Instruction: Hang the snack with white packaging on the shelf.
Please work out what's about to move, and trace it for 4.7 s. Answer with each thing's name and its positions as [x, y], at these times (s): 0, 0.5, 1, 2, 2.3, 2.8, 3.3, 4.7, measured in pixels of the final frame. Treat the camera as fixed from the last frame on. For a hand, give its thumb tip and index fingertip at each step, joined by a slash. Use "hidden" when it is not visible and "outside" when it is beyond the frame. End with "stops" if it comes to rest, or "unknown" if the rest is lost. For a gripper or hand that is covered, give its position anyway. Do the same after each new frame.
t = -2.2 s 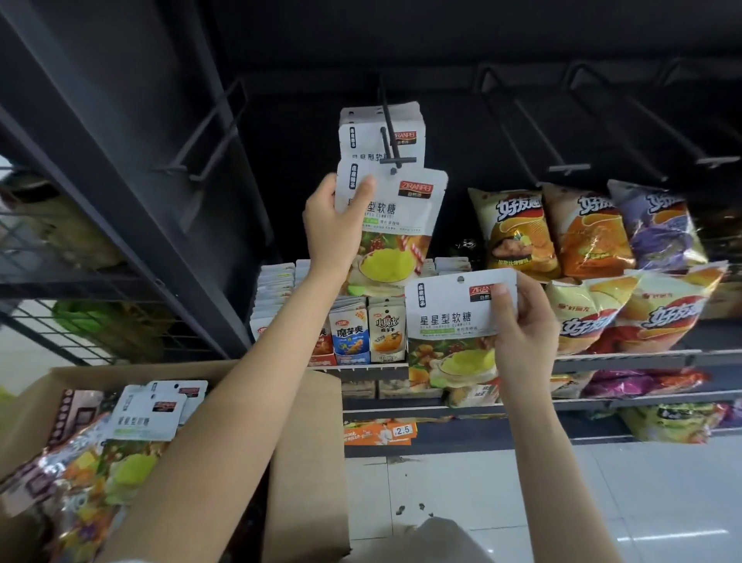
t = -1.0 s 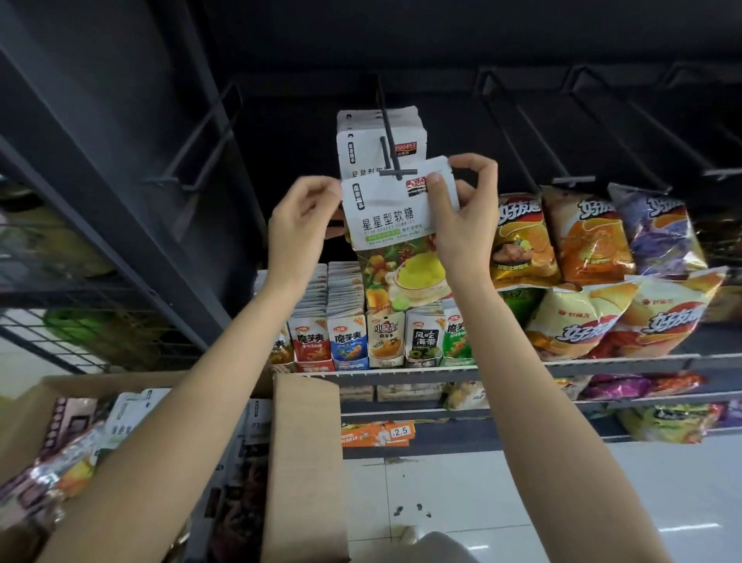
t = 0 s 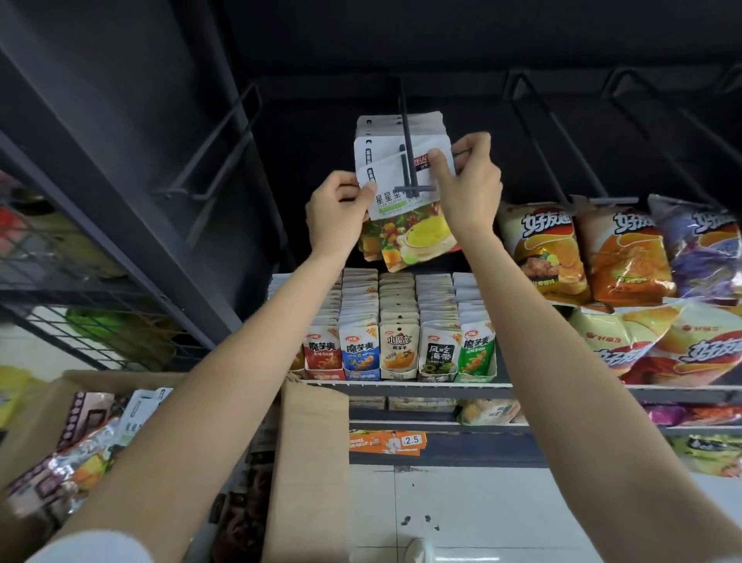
white star gummy pouch: [139, 420] [139, 420] [139, 420] [163, 452] [197, 448] [264, 424] [451, 367] [431, 255]
white berry gummy pouch: [189, 400] [189, 400] [189, 400] [189, 400] [160, 425] [127, 427] [345, 299] [391, 173]
left hand: [371, 186]/[365, 185] [351, 185]/[336, 172] [145, 456]/[148, 443] [152, 468]/[142, 435] [156, 440]/[148, 427] [105, 415]/[101, 417] [327, 260]/[324, 263] [356, 146]/[338, 153]
right hand: [437, 146]/[456, 148] [433, 197]/[453, 176] [246, 423]/[240, 413] [183, 436]/[210, 409] [208, 432]/[240, 408] [286, 403]/[282, 422] [487, 325]/[496, 320] [464, 212]/[458, 189]

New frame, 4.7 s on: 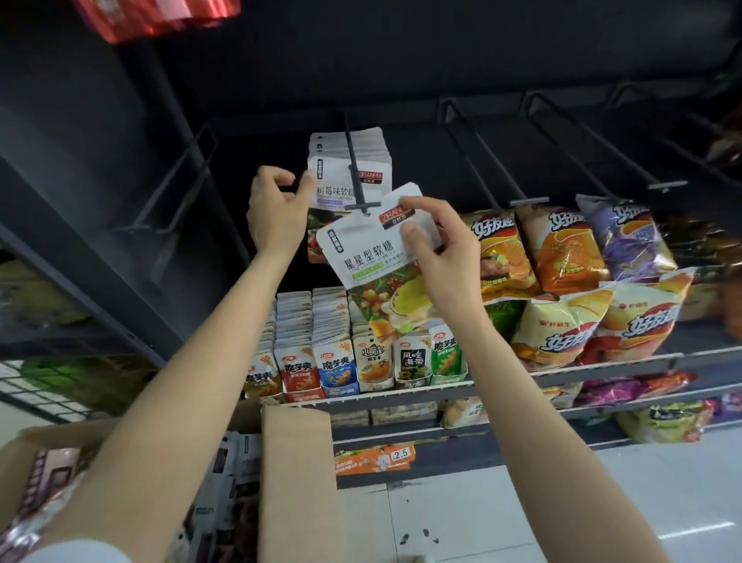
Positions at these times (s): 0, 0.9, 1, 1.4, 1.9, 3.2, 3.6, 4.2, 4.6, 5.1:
white star gummy pouch: [388, 265] [358, 211] [359, 209] [355, 201] [355, 201] [355, 201] [355, 201] [355, 201] [355, 201] hidden
white berry gummy pouch: [345, 195] [330, 222] [329, 225] [322, 236] [322, 236] [322, 236] [322, 236] [322, 236] hidden hidden
white chocolate candy pouch: hidden hidden hidden hidden [211, 481] [186, 426] [266, 420] [378, 303] [364, 257] [351, 208]
white chocolate candy pouch: hidden hidden hidden outside outside [76, 534] [127, 481] [270, 357] [271, 365] [353, 298]
left hand: [309, 173]/[294, 181] [348, 234]/[334, 197] [338, 244]/[327, 214] [182, 428]/[196, 418] [88, 518]/[70, 493] [35, 496]/[44, 484] [135, 440]/[149, 433] [269, 313]/[263, 301] [253, 313]/[260, 315] [345, 245]/[342, 240]
right hand: [410, 223]/[403, 203] [381, 206]/[382, 166] [386, 220]/[390, 191] [283, 403]/[276, 401] [207, 478]/[204, 441] [201, 400]/[208, 396] [288, 399]/[262, 399] [391, 246]/[392, 244] [368, 214]/[376, 213] [366, 188]/[369, 188]

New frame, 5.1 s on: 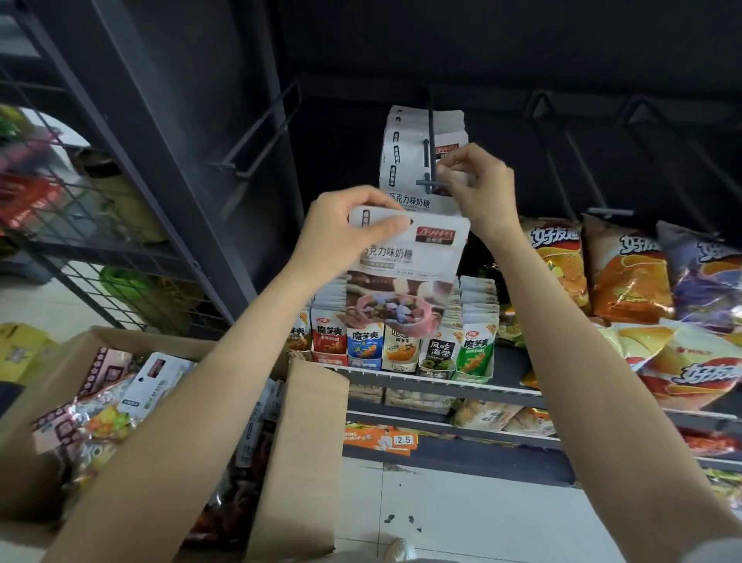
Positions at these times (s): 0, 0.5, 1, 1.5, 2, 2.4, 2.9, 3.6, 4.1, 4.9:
white chocolate candy pouch: [417, 186] [424, 167] hidden hidden hidden hidden hidden hidden hidden hidden
white chocolate candy pouch: [402, 273] [415, 229] [420, 203] [422, 207] [422, 207] [422, 207] [422, 207] [422, 207] [422, 207] hidden
white chocolate candy pouch: hidden hidden hidden hidden hidden [233, 432] [150, 393] [301, 322] [419, 242] [423, 181]
white chocolate candy pouch: hidden hidden hidden hidden [264, 408] [275, 409] [261, 399] [431, 371] [494, 351] [433, 257]
left hand: [407, 218]/[406, 213] [422, 189]/[427, 183] [407, 152]/[400, 137] [206, 393]/[211, 388] [203, 431]/[203, 413] [229, 416]/[231, 411] [137, 371]/[144, 369] [297, 267]/[299, 268] [396, 178]/[396, 181] [403, 212]/[396, 200]
right hand: [437, 168]/[440, 169] [466, 161]/[460, 150] [448, 204]/[447, 177] [310, 381]/[298, 369] [251, 418]/[240, 411] [253, 417]/[258, 417] [240, 373]/[238, 374] [435, 350]/[438, 350] [527, 322]/[526, 326] [437, 213]/[444, 205]

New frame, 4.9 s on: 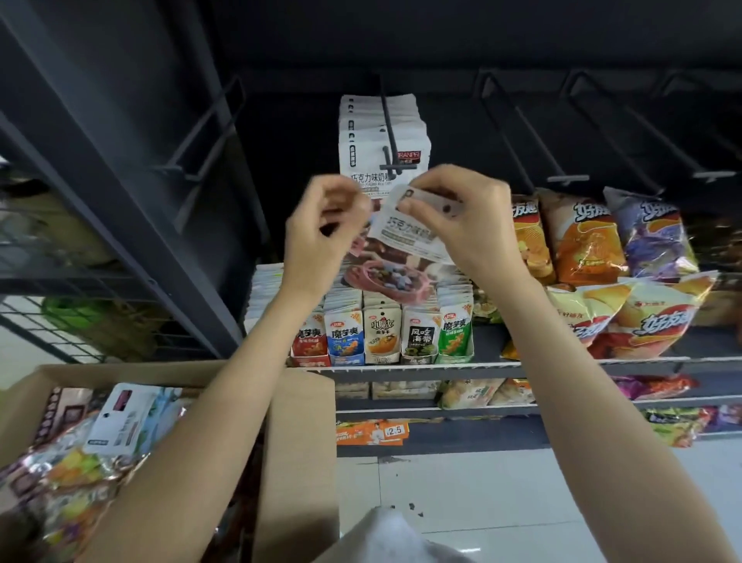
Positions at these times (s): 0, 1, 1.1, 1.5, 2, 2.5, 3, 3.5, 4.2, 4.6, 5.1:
white chocolate candy pouch: [403, 244] [383, 197] [382, 192] [391, 206] stops
white chocolate candy pouch: hidden hidden hidden hidden [200, 438] [214, 430] [162, 438] [147, 410] [346, 264] [377, 211] [376, 209]
white chocolate candy pouch: hidden hidden hidden hidden hidden hidden [225, 451] [242, 413] [381, 313] [404, 254] [405, 244]
left hand: [369, 199]/[360, 188] [351, 164]/[337, 168] [349, 157]/[336, 160] [301, 236]/[294, 223] [130, 477]/[126, 455] [205, 425]/[194, 430] [140, 425]/[141, 427] [120, 393]/[127, 392] [339, 242]/[334, 245] [365, 177]/[358, 202] [360, 174]/[352, 196]
right hand: [403, 197]/[409, 188] [415, 142]/[426, 147] [414, 138]/[426, 140] [403, 247]/[408, 239] [231, 429]/[218, 425] [247, 407]/[248, 397] [219, 424]/[226, 414] [256, 371]/[256, 381] [401, 269]/[404, 278] [425, 203]/[429, 216] [419, 194]/[427, 199]

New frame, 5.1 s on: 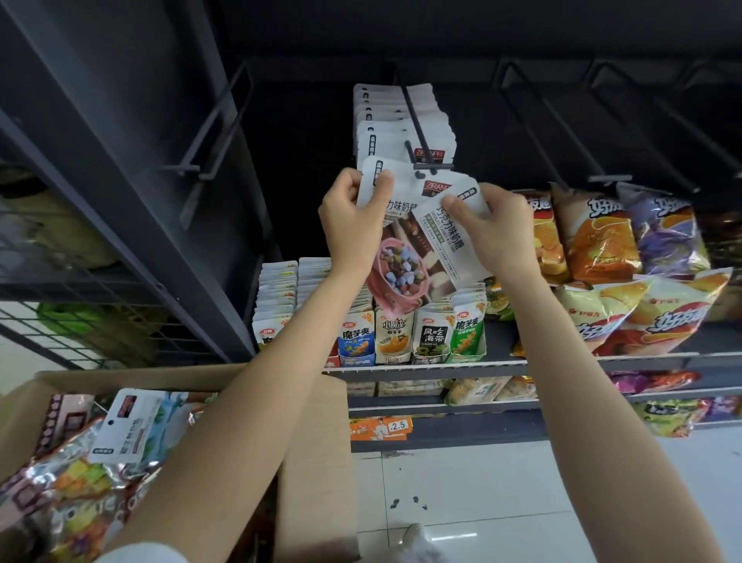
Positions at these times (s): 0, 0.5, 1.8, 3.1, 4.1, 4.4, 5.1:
white chocolate candy pouch: [400, 209] [405, 185] [405, 185] hidden hidden hidden hidden
white chocolate candy pouch: [429, 246] [438, 251] [400, 223] [371, 239] stops
white and blue coconut candy pouch: [141, 427] [141, 427] [141, 427] [141, 427] [162, 424] [138, 442] [64, 406]
white chocolate candy pouch: hidden hidden hidden hidden [194, 420] [220, 434] [211, 387]
left hand: [384, 172]/[375, 196] [420, 214]/[393, 197] [372, 197]/[365, 202] [123, 492]/[119, 479] [110, 442]/[118, 447] [94, 461]/[99, 468] outside
right hand: [445, 193]/[452, 198] [437, 210]/[462, 218] [449, 175]/[445, 192] [228, 445]/[212, 430] [212, 456]/[181, 459] [211, 466]/[219, 417] [218, 371]/[237, 389]

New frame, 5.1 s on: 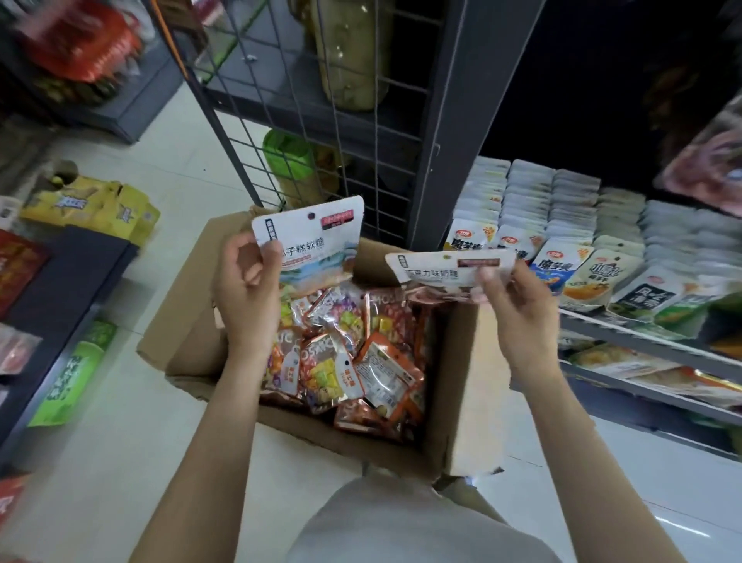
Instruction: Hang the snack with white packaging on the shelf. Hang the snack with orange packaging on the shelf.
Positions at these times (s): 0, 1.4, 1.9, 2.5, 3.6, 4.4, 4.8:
white and blue coconut candy pouch: [311, 247] outside outside [724, 159] [724, 159] hidden hidden
white chocolate candy pouch: [450, 276] outside outside outside outside hidden hidden
left hand: [276, 239]/[270, 237] outside outside outside [312, 335]/[306, 308] [349, 346]/[325, 288] [339, 322]/[331, 305]
right hand: [483, 264]/[482, 289] outside outside outside [416, 331]/[405, 305] [372, 361]/[356, 295] [392, 319]/[390, 314]

